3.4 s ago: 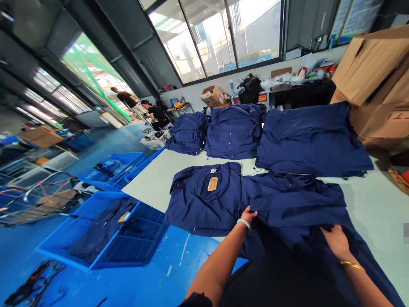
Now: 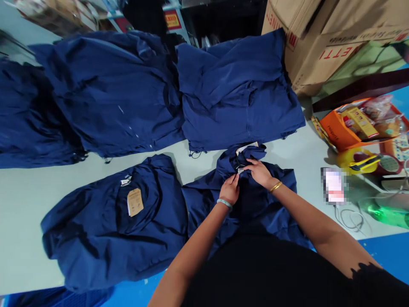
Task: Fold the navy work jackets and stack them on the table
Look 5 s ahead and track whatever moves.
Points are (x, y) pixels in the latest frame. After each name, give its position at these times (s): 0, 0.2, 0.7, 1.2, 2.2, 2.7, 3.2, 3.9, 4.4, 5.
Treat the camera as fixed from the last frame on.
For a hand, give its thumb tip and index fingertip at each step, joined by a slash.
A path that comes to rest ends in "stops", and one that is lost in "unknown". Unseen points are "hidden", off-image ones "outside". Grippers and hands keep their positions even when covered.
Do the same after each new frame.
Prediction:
navy work jacket: (246, 205) (246, 205) (248, 207) (251, 206) (248, 207) (246, 204) (250, 220) (268, 243) (284, 230) (249, 135)
left hand: (237, 186)/(239, 174) (236, 188)/(240, 176) (239, 194)/(243, 182) (243, 203)/(245, 188) (218, 211)/(206, 182) (211, 210)/(201, 179) unknown
right hand: (252, 169)/(243, 168) (253, 172)/(243, 170) (254, 177)/(246, 177) (246, 180)/(246, 180) (275, 179)/(281, 165) (274, 185)/(279, 166) (280, 198)/(276, 197) (314, 204)/(307, 195) (359, 176)/(344, 161) (348, 63)/(338, 60)

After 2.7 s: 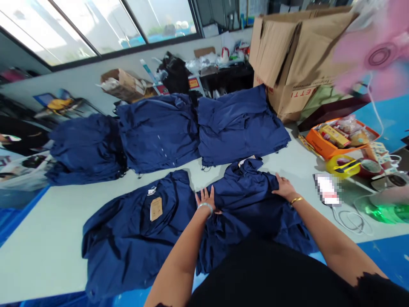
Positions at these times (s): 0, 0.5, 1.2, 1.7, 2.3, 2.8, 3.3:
navy work jacket: (249, 207) (251, 217) (262, 224) (270, 208) (240, 143) (234, 127) (237, 136)
right hand: (274, 191)/(276, 175) (276, 197)/(274, 197) (295, 189)/(291, 186) (306, 157)/(301, 152) (284, 100)/(282, 99) (255, 72)/(255, 69) (246, 88)/(251, 79)

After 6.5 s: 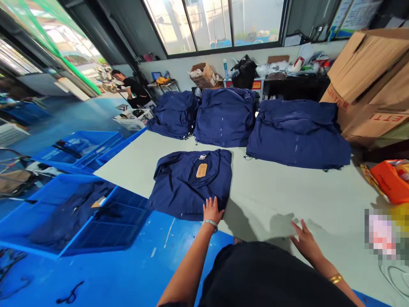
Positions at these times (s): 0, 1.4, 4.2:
navy work jacket with brown tag: (192, 183) (190, 188) (278, 191)
left hand: (222, 209)/(215, 197) (164, 190)/(151, 190) (271, 144)/(275, 144)
right hand: (292, 235)/(290, 222) (196, 178)/(197, 173) unknown

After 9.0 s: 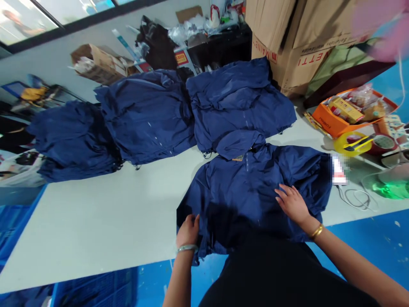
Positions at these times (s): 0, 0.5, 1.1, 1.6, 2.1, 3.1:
left hand: (199, 215)/(196, 216) (226, 174)/(219, 168) (221, 169)/(217, 161) (243, 220)/(239, 204) (220, 227)/(217, 211) unknown
right hand: (278, 198)/(275, 190) (267, 166)/(268, 157) (262, 156)/(261, 148) (271, 209)/(265, 199) (266, 213)/(260, 206) (254, 217)/(246, 211)

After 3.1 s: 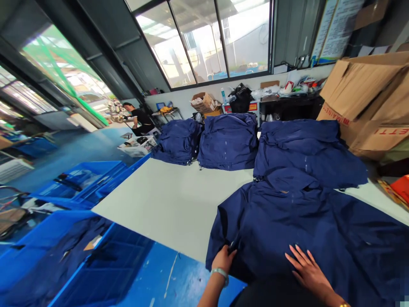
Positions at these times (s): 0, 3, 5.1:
navy work jacket with brown tag: (288, 235) (296, 233) (300, 229)
right hand: (293, 270)/(284, 255) (331, 249)/(334, 253) (332, 258)/(328, 255)

